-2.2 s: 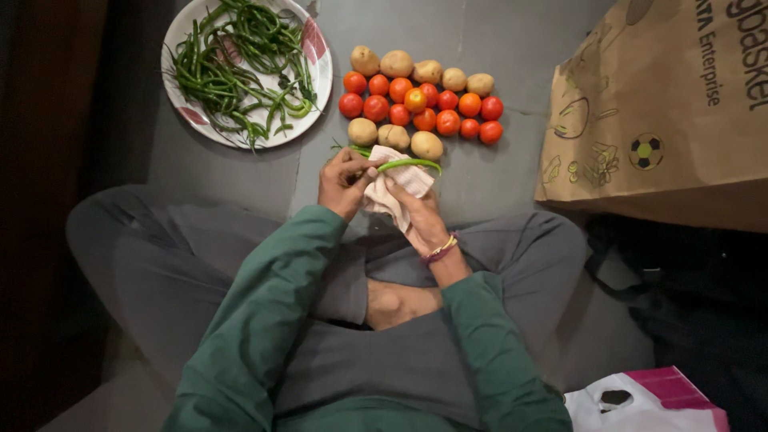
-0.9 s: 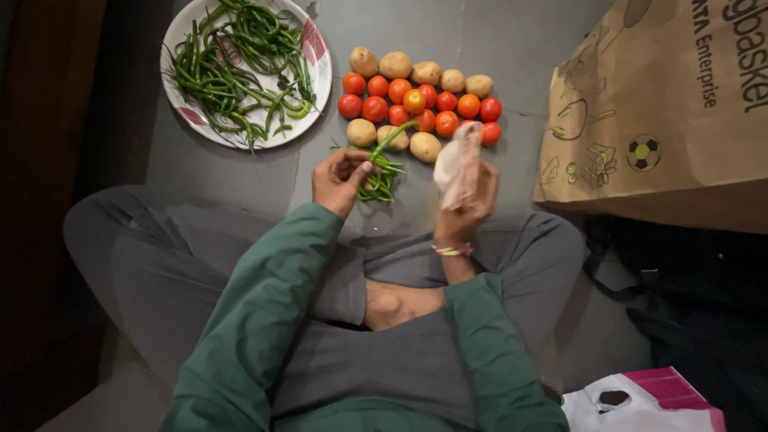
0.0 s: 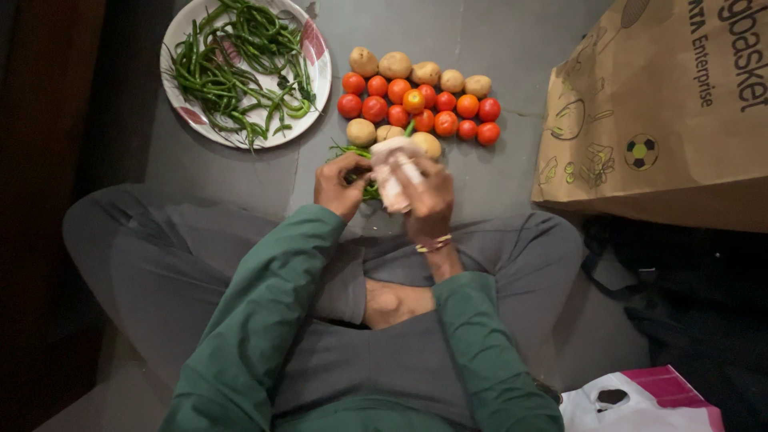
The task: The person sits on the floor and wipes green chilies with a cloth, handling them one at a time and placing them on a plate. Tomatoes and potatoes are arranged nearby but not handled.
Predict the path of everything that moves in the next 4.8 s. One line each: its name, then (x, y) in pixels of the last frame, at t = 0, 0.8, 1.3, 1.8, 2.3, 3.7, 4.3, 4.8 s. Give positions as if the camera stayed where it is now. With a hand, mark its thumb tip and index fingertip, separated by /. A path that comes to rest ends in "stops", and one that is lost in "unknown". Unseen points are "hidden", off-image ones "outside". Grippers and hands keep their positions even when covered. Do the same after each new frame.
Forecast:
pale pink cloth: (396, 170) (424, 162) (452, 151) (413, 162) (409, 170) (426, 166) (428, 164) (421, 164)
long green chili: (406, 132) (394, 162) (401, 151) (403, 157) (402, 156) (398, 153) (403, 155) (396, 150)
right hand: (399, 183)/(393, 159) (417, 174)/(424, 149) (453, 167)/(461, 147) (422, 169)/(417, 153) (414, 172)/(411, 150) (432, 164)/(431, 146) stops

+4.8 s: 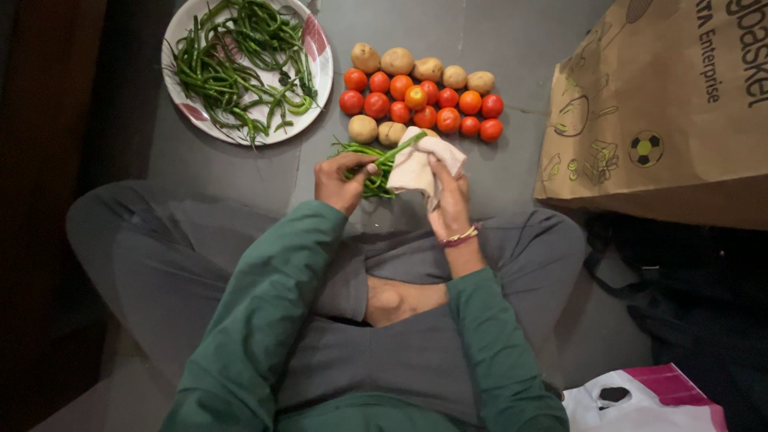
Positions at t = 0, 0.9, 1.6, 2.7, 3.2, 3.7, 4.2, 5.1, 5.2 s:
pale pink cloth: (422, 163) (406, 176) (406, 178) (400, 184) (407, 179) (415, 170) (427, 161) (403, 179) (407, 175)
long green chili: (397, 149) (403, 150) (406, 152) (398, 156) (399, 150) (399, 147) (412, 153) (407, 156) (408, 157)
right hand: (433, 161)/(431, 145) (417, 169)/(416, 151) (409, 172)/(409, 154) (404, 177)/(403, 156) (414, 175)/(412, 157) (423, 166)/(421, 148) (433, 159)/(429, 145) (405, 175)/(402, 158) (414, 172)/(409, 154)

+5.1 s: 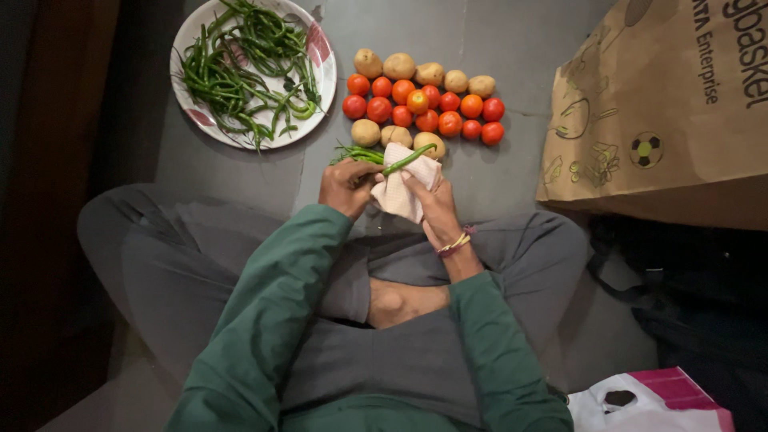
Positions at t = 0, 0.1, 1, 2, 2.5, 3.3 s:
pale pink cloth: (404, 181) (409, 178) (416, 169) (436, 156) (385, 176) (416, 157)
long green chili: (408, 158) (409, 160) (406, 155) (413, 155) (404, 134) (391, 152)
left hand: (377, 178)/(382, 165) (378, 177)/(381, 167) (373, 175)/(379, 165) (376, 178)/(381, 170) (369, 165)/(375, 161) (375, 166)/(384, 168)
right hand: (406, 177)/(403, 160) (415, 174)/(411, 157) (424, 166)/(421, 152) (440, 158)/(443, 142) (401, 191)/(398, 171) (415, 170)/(417, 152)

